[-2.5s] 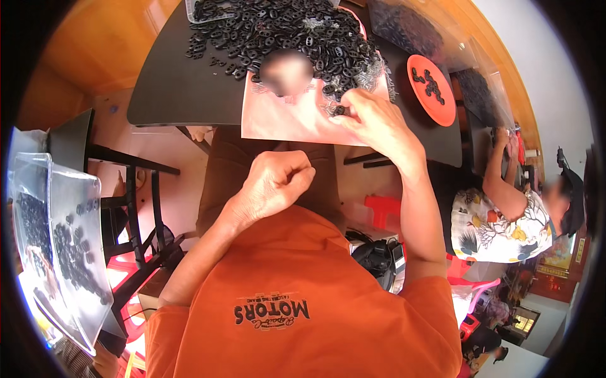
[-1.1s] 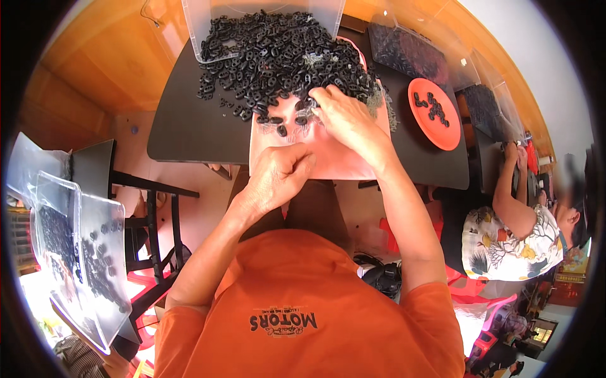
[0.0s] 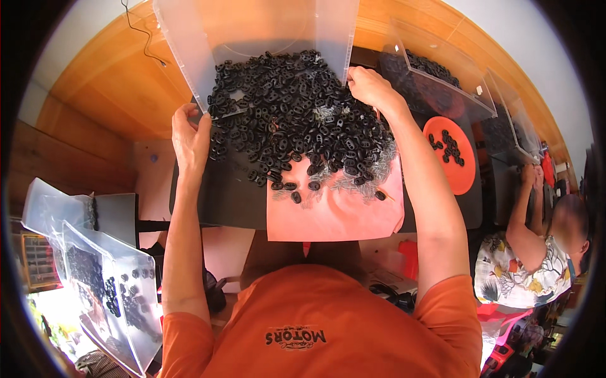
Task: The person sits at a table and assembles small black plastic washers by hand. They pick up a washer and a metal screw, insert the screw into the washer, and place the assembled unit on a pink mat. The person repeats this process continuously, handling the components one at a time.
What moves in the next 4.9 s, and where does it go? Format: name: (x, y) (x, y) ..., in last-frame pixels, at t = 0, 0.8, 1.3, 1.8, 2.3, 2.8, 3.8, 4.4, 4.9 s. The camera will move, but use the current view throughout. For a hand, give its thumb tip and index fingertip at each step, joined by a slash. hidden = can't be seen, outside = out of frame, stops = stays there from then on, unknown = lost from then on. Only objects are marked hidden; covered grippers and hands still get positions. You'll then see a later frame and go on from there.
left hand: (207, 115)/(194, 106) (287, 140)/(292, 120) (287, 135)/(295, 118) (287, 124)/(295, 110) (290, 124)/(295, 109) (311, 188)/(307, 186) (329, 225)/(311, 230) (330, 230)/(306, 236) (328, 230)/(303, 235)
right hand: (356, 84)/(349, 80) (355, 85)/(347, 81) (350, 77)/(344, 75) (350, 74)/(339, 71) (353, 81)/(351, 79) (348, 155)/(349, 152) (297, 172)/(303, 167) (314, 183)/(311, 173) (316, 188)/(314, 182)

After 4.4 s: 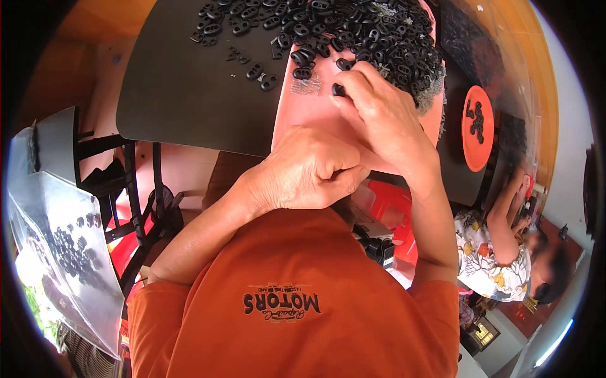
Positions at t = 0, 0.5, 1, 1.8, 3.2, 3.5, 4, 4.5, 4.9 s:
black oval plastic shell: (339, 90) (331, 100) (329, 99) (327, 95) (329, 105) stops
left hand: (357, 169)/(324, 172) (354, 169)/(322, 170) (354, 169)/(325, 172) (355, 167)/(328, 172) (356, 171)/(332, 174) (354, 158)/(346, 161) (334, 131)/(342, 164) (350, 171)/(360, 162) (327, 156)/(332, 153)
right hand: (343, 99)/(344, 85) (344, 106)/(346, 97) (346, 105)/(346, 98) (339, 101)/(348, 96) (296, 51)/(300, 47) (317, 62)/(317, 55) (349, 143)/(347, 133) (352, 154)/(351, 124) (359, 126)/(355, 115)

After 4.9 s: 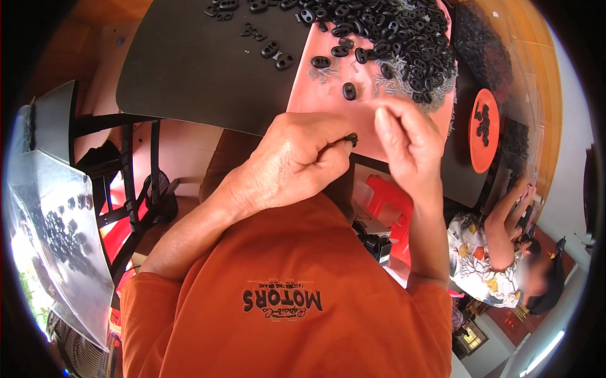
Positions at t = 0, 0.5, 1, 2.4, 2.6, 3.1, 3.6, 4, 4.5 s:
small black plastic insert: (350, 140) (355, 143) (354, 139) (355, 132) (356, 132) (352, 128) (348, 123) stops
left hand: (337, 144)/(342, 142) (340, 144)/(339, 147) (341, 142)/(342, 145) (350, 131)/(348, 142) (347, 140)/(349, 139) (351, 128)/(348, 142) (346, 126)/(346, 140) stops
right hand: (372, 116)/(370, 104) (353, 95)/(353, 85) (354, 106)/(347, 93) (361, 115)/(370, 112) (359, 113)/(370, 110) (347, 114)/(360, 114) (347, 118)/(360, 119) (354, 115)/(357, 116) (360, 109)/(354, 109)

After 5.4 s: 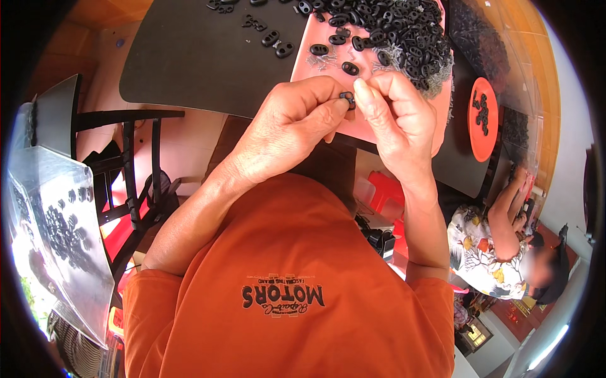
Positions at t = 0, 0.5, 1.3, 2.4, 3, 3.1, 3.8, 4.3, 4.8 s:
black oval plastic shell: (319, 50) (319, 50) (319, 50) (319, 50) (322, 39) (323, 38) (362, 35) (386, 114) (386, 113)
small black plastic insert: (347, 99) (349, 101) (371, 113) (370, 117) (371, 116) (371, 117) (372, 113) (367, 112) (365, 109)
small metal spring: (355, 96) (357, 98) hidden (379, 115) (379, 115) (380, 114) (380, 111) (377, 111) (375, 107)
left hand: (345, 102)/(346, 120) (345, 103)/(347, 117) (365, 117)/(359, 124) (363, 117)/(351, 128) (364, 119)/(353, 127) (364, 118)/(353, 127) (366, 113)/(355, 130) (362, 114)/(351, 131) (359, 110)/(349, 128)
right hand: (357, 87)/(365, 98) (361, 94)/(366, 101) (376, 102)/(383, 109) (339, 46)/(342, 35) (332, 41)/(342, 36) (331, 42)/(343, 36) (360, 52)/(372, 55) (386, 101)/(390, 112) (387, 102)/(387, 111)

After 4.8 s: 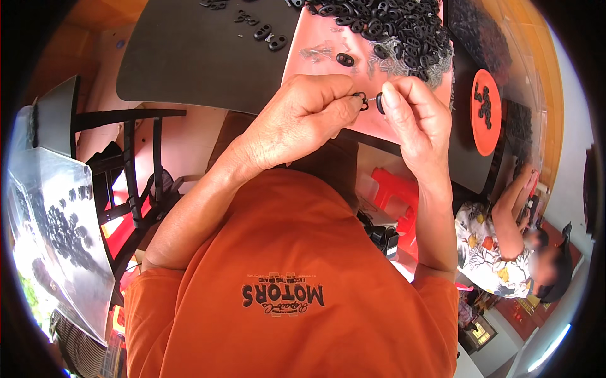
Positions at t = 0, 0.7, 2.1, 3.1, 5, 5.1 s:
black oval plastic shell: (381, 103) (369, 105) (362, 107) (358, 112) (368, 112) (368, 112)
small black plastic insert: (361, 100) (360, 98) (355, 100) (352, 104) (343, 105) (344, 106)
small metal spring: (371, 98) hidden hidden hidden (355, 106) (355, 107)
left hand: (354, 102)/(345, 121) (351, 100)/(339, 122) (352, 100)/(346, 121) (345, 104)/(339, 126) (337, 102)/(339, 121) (338, 104)/(341, 122)
right hand: (383, 93)/(383, 102) (371, 95)/(374, 106) (363, 100)/(369, 107) (360, 103)/(363, 111) (371, 101)/(372, 112) (372, 101)/(372, 113)

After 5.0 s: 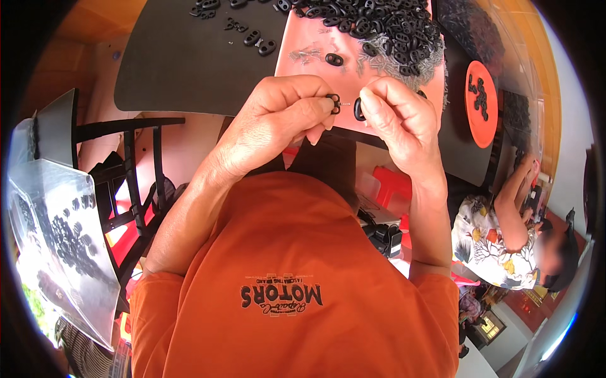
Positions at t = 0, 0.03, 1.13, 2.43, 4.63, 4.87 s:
black oval plastic shell: (359, 109) (359, 109) (360, 112) (359, 115) (348, 114) (351, 105)
small black plastic insert: (334, 104) (335, 105) (340, 109) (349, 111) (337, 111) (340, 105)
left hand: (328, 101)/(332, 120) (329, 103)/(333, 121) (337, 109)/(334, 128) (347, 111)/(339, 134) (333, 112)/(330, 131) (337, 108)/(336, 128)
right hand: (361, 98)/(363, 110) (362, 98)/(363, 110) (367, 96)/(357, 111) (363, 101)/(355, 111) (348, 99)/(359, 109) (350, 92)/(359, 105)

